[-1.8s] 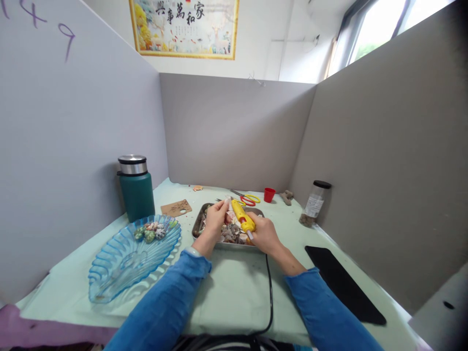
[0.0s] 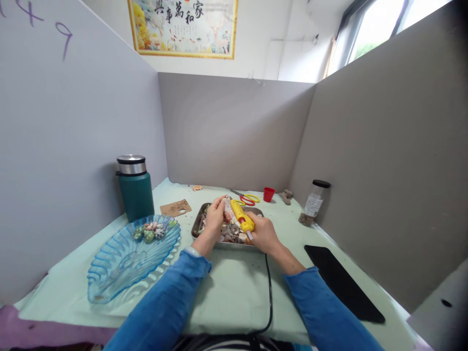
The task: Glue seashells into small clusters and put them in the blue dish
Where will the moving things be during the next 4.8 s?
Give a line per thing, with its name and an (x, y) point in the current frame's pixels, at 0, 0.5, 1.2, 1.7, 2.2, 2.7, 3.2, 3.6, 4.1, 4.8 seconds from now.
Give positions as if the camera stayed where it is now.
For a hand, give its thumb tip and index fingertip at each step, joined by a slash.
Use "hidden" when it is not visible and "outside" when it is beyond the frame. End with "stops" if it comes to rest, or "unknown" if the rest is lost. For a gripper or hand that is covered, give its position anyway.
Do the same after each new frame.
yellow hot glue gun: (243, 216) (242, 217) (241, 218) (241, 218) (241, 218) (242, 217) (243, 216) (241, 225) (240, 233) (240, 233)
pinkish-white seashell cluster: (227, 206) (226, 205) (225, 205) (225, 204) (226, 204) (224, 203) (221, 202) (224, 202) (235, 208) (239, 213)
left hand: (228, 198)/(228, 197) (227, 198)/(228, 202) (226, 199)/(228, 200) (226, 200)/(228, 197) (228, 199)/(229, 197) (226, 202)/(226, 197) (224, 201)/(223, 200) (225, 200)/(224, 199) (238, 206)/(232, 206) (240, 205)/(240, 207)
right hand: (247, 229)/(240, 218) (247, 230)/(239, 218) (245, 230)/(238, 218) (246, 230)/(238, 218) (246, 230)/(238, 218) (245, 229)/(239, 218) (247, 228)/(241, 217) (238, 233)/(242, 221) (242, 216)/(241, 218) (247, 215)/(247, 222)

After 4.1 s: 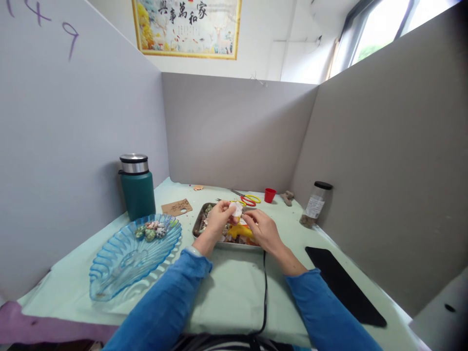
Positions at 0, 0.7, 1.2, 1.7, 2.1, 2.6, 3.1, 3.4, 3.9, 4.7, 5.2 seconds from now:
pinkish-white seashell cluster: (236, 209) (241, 213) (241, 214) stops
left hand: (239, 206)/(233, 207) (242, 205)/(241, 207) (242, 205)/(240, 211) (242, 205)/(240, 212) (242, 205)/(239, 213) (242, 205)/(241, 211) (242, 205)/(241, 213) (242, 205)/(241, 213) (240, 204)/(242, 210) (239, 211)/(246, 206) (241, 206)/(245, 201)
right hand: (244, 217)/(242, 219) (249, 216)/(248, 222) (248, 216)/(247, 223) (248, 217)/(247, 224) (248, 218)/(247, 225) (249, 215)/(248, 224) (250, 215)/(250, 227) (250, 214)/(250, 226) (245, 217)/(245, 221) (238, 227)/(239, 216) (240, 225)/(240, 218)

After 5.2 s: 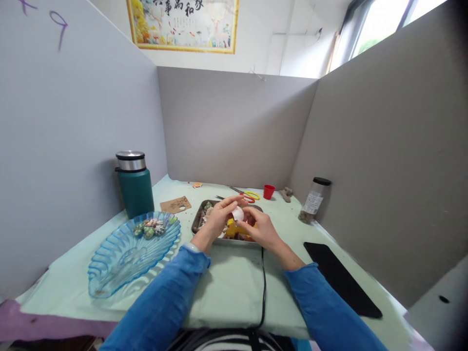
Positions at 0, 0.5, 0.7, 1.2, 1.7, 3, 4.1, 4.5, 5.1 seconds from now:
left hand: (239, 202)/(244, 198) (243, 205)/(245, 201) (243, 205)/(244, 204) (242, 203)/(241, 209) stops
right hand: (238, 222)/(239, 215) (249, 210)/(248, 225) (248, 211)/(248, 225) (245, 212)/(249, 226) (251, 209)/(251, 218) stops

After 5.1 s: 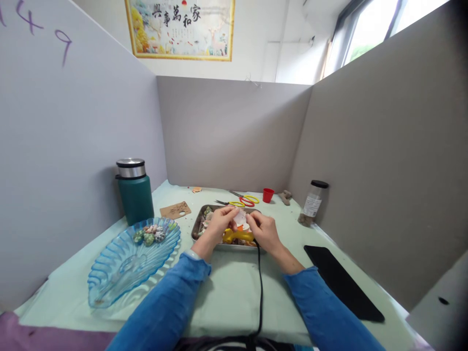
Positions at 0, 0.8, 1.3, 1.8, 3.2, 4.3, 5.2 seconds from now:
right hand: (247, 216)/(249, 226) (247, 216)/(250, 226) (247, 216)/(249, 226) (248, 215)/(250, 225) (249, 214)/(248, 220) (249, 213)/(246, 214) (249, 212)/(247, 212)

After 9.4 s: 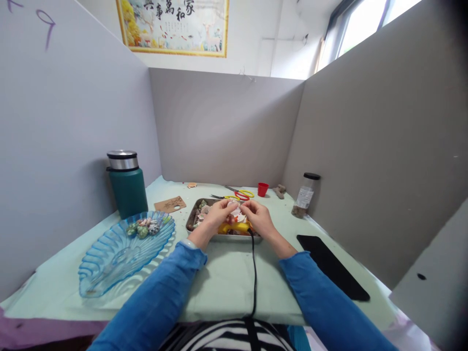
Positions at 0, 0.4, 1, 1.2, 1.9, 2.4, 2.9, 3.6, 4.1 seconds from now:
left hand: (242, 203)/(237, 207) (241, 201)/(236, 208) (241, 202)/(237, 205) (240, 200)/(235, 205) (235, 207)/(238, 197) (237, 204)/(238, 196) (238, 205)/(236, 207) stops

